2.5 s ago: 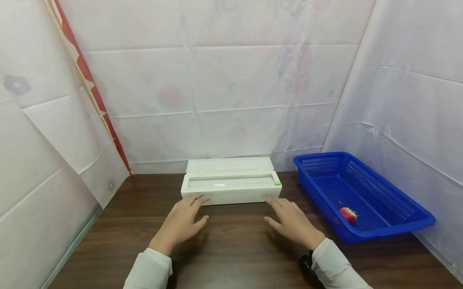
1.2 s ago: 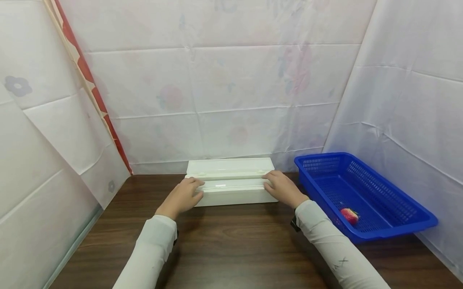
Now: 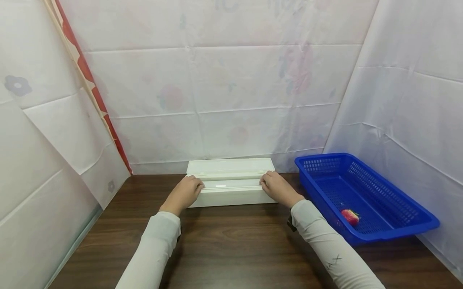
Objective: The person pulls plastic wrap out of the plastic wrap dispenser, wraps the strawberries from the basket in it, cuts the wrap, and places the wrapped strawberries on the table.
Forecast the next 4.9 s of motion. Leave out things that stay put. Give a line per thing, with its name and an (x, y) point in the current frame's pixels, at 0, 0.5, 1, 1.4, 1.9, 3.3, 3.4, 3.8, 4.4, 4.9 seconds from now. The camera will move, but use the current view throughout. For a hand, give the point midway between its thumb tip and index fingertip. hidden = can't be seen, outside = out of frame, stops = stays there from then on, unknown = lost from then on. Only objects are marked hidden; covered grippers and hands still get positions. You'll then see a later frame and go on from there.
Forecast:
clear plastic wrap sheet: (232, 186) (232, 185) (232, 184) (232, 184) (231, 184) (232, 181) (232, 181) (232, 179) stops
left hand: (196, 189) (197, 187) (196, 185) (196, 184) (197, 186) (196, 178) (196, 178) (195, 176) (196, 173) (194, 171)
right hand: (255, 184) (255, 184) (255, 181) (254, 179) (252, 184) (256, 175) (256, 175) (257, 172) (258, 171) (259, 168)

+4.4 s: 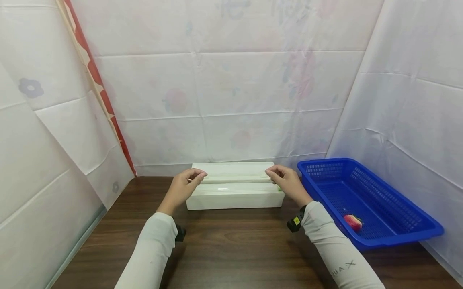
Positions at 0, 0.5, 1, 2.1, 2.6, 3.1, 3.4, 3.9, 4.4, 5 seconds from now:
clear plastic wrap sheet: (236, 180) (235, 179) (235, 178) (235, 177) (236, 176) (236, 174) (236, 174) (236, 174) (236, 172) (236, 170)
left hand: (199, 175) (198, 173) (197, 171) (196, 169) (196, 166) (195, 164) (194, 164) (194, 162) (193, 160) (192, 156)
right hand: (261, 173) (261, 170) (262, 168) (264, 165) (265, 163) (267, 162) (267, 161) (268, 159) (270, 157) (271, 153)

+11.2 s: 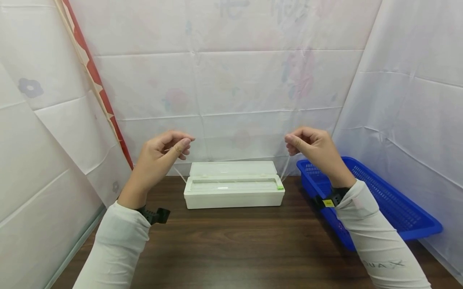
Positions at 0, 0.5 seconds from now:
clear plastic wrap sheet: (237, 159) (238, 170)
left hand: (183, 142) (184, 156)
right hand: (281, 141) (284, 158)

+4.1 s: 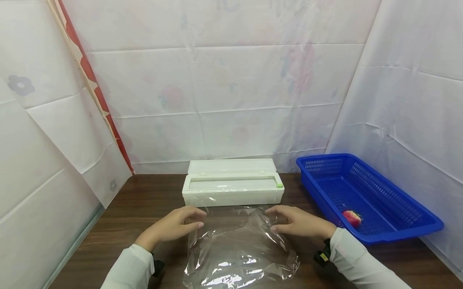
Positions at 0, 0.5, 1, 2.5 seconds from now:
left hand: (197, 221) (195, 217) (193, 215) (197, 208)
right hand: (263, 223) (260, 217) (261, 215) (283, 188)

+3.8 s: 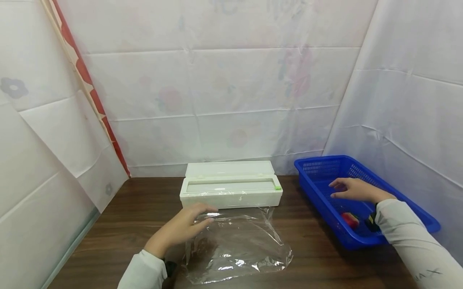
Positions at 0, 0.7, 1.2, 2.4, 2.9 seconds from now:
red strawberry: (350, 220) (350, 220) (348, 218) (335, 197) (328, 178)
left hand: (209, 217) (215, 221) (219, 224) (220, 226) (214, 220)
right hand: (326, 194) (333, 214) (340, 223) (328, 200) (319, 179)

